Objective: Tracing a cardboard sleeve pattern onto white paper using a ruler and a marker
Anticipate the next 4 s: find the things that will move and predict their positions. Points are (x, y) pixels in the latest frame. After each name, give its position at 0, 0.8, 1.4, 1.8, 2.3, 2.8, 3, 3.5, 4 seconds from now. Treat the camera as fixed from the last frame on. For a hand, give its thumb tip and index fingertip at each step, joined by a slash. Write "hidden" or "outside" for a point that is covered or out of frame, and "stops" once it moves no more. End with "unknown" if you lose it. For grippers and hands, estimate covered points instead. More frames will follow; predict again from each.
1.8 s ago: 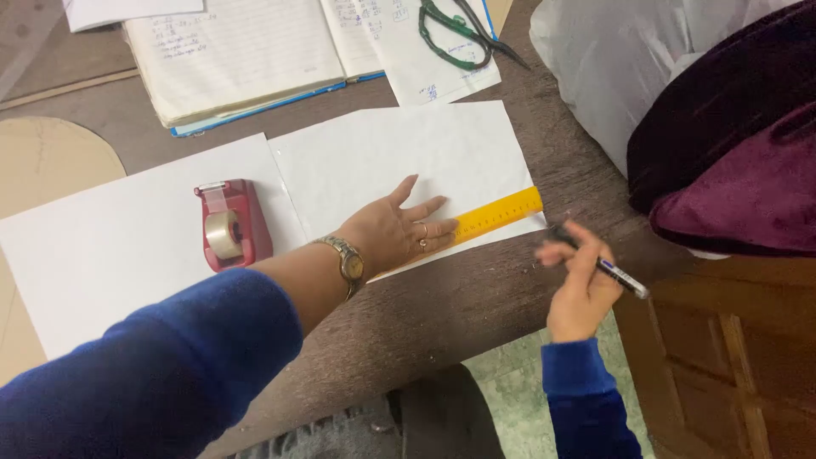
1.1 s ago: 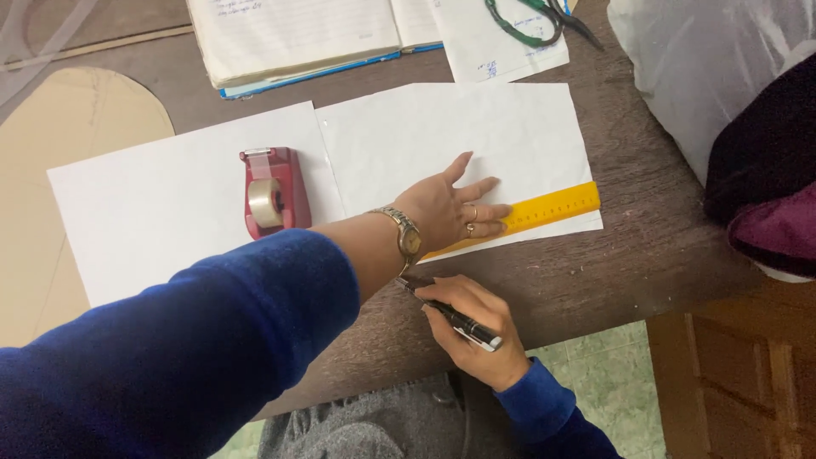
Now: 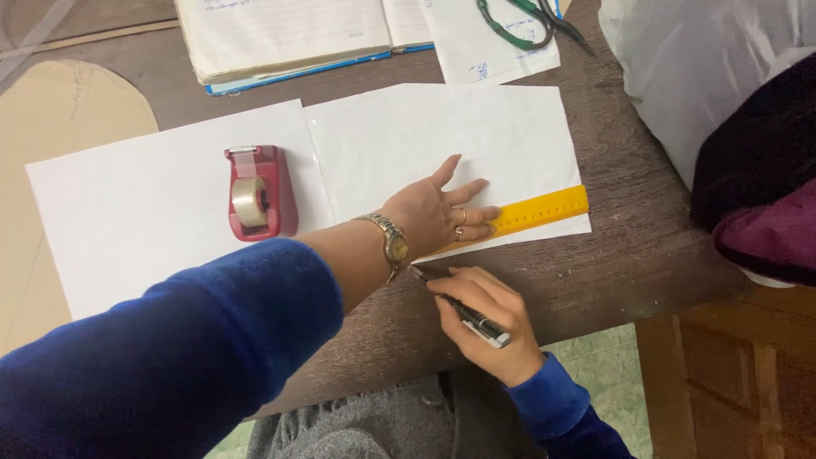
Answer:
long yellow ruler: (402, 247) (398, 245) (398, 244) (398, 243) (399, 244) (402, 247) (398, 251) (372, 251) (314, 219)
black marker pen: (463, 310) (598, 261) (660, 241) (665, 239) (658, 244) (401, 316) (331, 386) (556, 309) (524, 222)
left hand: (420, 244)/(491, 236) (402, 231)/(483, 232) (401, 234)/(486, 232) (404, 230)/(486, 231) (399, 237)/(494, 237) (442, 239)/(494, 235) (405, 232)/(491, 237) (282, 276)/(296, 251) (206, 296)/(202, 288)
right hand: (440, 298)/(433, 287) (579, 250)/(569, 243) (637, 227)/(627, 224) (642, 224)/(633, 221) (642, 230)/(634, 226) (412, 303)/(409, 293) (323, 368)/(305, 366) (542, 299)/(526, 279) (495, 215)/(481, 197)

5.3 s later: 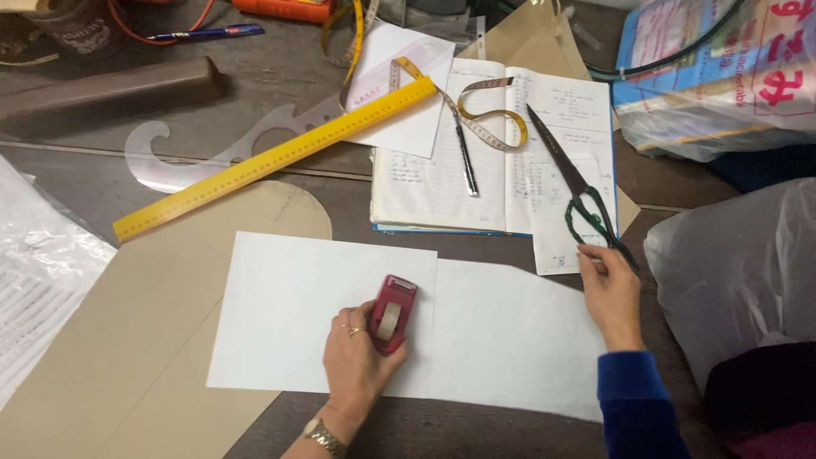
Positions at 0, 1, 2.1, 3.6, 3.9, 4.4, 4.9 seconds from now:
red tape dispenser: (391, 314) (405, 164) stops
taped white paper sheets: (427, 328) (427, 328) (427, 335) (428, 346) (428, 348) (440, 354) (494, 350)
cardboard sleeve pattern: (147, 370) (147, 370) (147, 370) (147, 370) (147, 370) (147, 370) (162, 382)
left hand: (403, 343)/(371, 305) (398, 191)/(370, 144) (225, 338)/(225, 343) (220, 323)/(218, 312) (232, 317)/(232, 309) (229, 311)/(221, 294) (264, 397)/(305, 344)
right hand: (583, 259)/(580, 250) (594, 212)/(598, 195) (561, 322)/(565, 315) (471, 310)/(475, 282) (463, 303)/(464, 290) (476, 292)/(479, 288) (543, 315)/(550, 327)

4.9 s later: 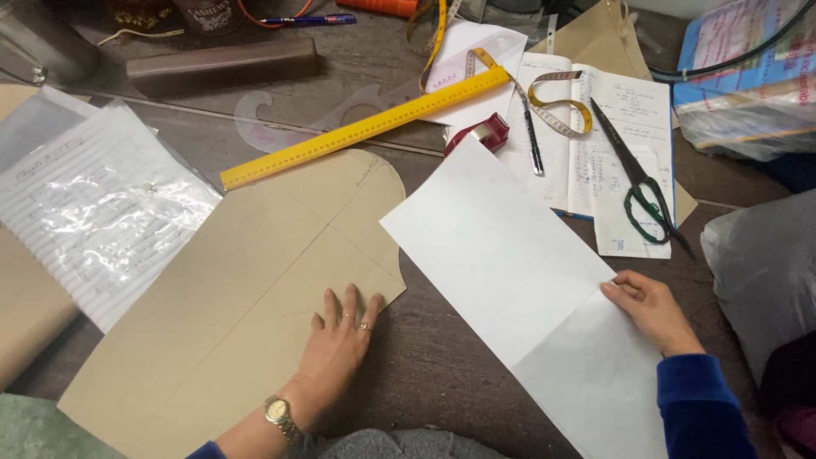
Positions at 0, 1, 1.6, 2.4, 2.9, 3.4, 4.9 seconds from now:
taped white paper sheets: (548, 321) (514, 346) (491, 343) (498, 341) stops
cardboard sleeve pattern: (229, 331) (312, 357) (324, 373) (317, 368) (329, 374) (330, 373) (319, 373)
left hand: (336, 341)/(376, 295) (407, 403)/(428, 376) (430, 412)/(442, 383) (429, 419)/(446, 385) (414, 274)/(403, 235) (416, 269)/(405, 232) (418, 268)/(405, 230)
right hand: (603, 286)/(608, 298) (549, 317)/(553, 322) (491, 334)/(498, 355) (502, 257)/(508, 260) (502, 252)/(509, 255) (503, 248)/(509, 254) (513, 253)/(517, 257)

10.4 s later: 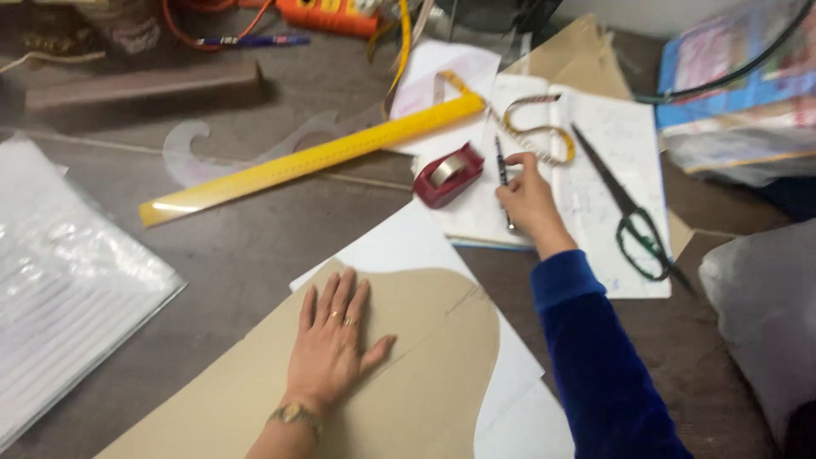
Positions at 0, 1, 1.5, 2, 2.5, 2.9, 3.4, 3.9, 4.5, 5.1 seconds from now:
long yellow ruler: (319, 157) (319, 157) (319, 157) (316, 153) (203, 216) (66, 386) (94, 370) (104, 365) stops
black marker pen: (504, 185) (393, 329) (373, 315) (373, 308) (371, 312) (366, 313) stops
left hand: (392, 338)/(365, 281) (386, 347)/(360, 292) (355, 329)/(357, 284) (335, 167)/(332, 130) (257, 225)/(266, 176) (120, 363)/(119, 345) (150, 344)/(142, 336) (158, 339)/(149, 332) (162, 338)/(149, 334) (141, 352)/(133, 339)
right hand: (504, 192)/(508, 167) (380, 314)/(375, 304) (370, 303)/(357, 285) (366, 299)/(360, 277) (358, 305)/(366, 305) (360, 307)/(353, 278) (356, 308)/(352, 305) (356, 306)/(352, 303) (357, 305)/(352, 304) (360, 305)/(347, 287)

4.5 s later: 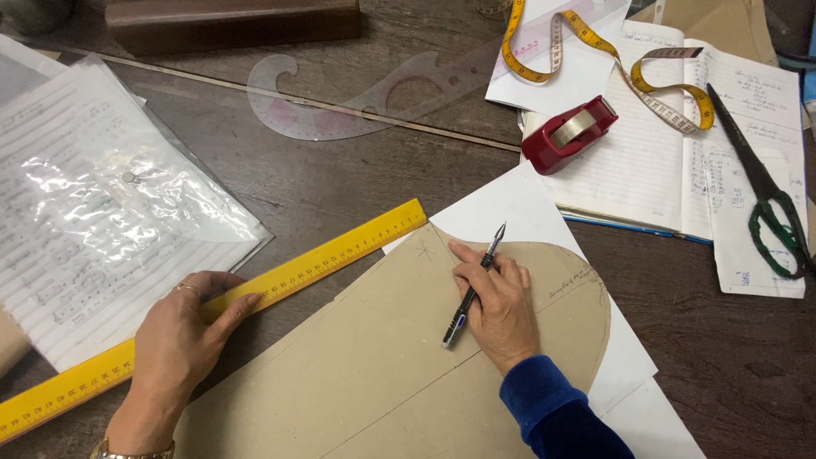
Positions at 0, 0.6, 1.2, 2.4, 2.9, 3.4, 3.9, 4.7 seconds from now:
long yellow ruler: (208, 319) (212, 322) outside outside outside outside outside outside
black marker pen: (473, 286) (475, 287) (477, 282) (473, 283) (474, 281) (473, 286) (617, 421) (621, 440)
left hand: (255, 297)/(238, 292) (238, 310)/(226, 296) outside outside outside outside/(487, 444) outside/(478, 439) outside
right hand: (460, 280)/(456, 278) (462, 280)/(452, 259) (463, 282)/(454, 271) (466, 284)/(459, 287) (465, 283)/(459, 282) (463, 283)/(453, 261) (589, 401)/(582, 380) (596, 422)/(588, 406)

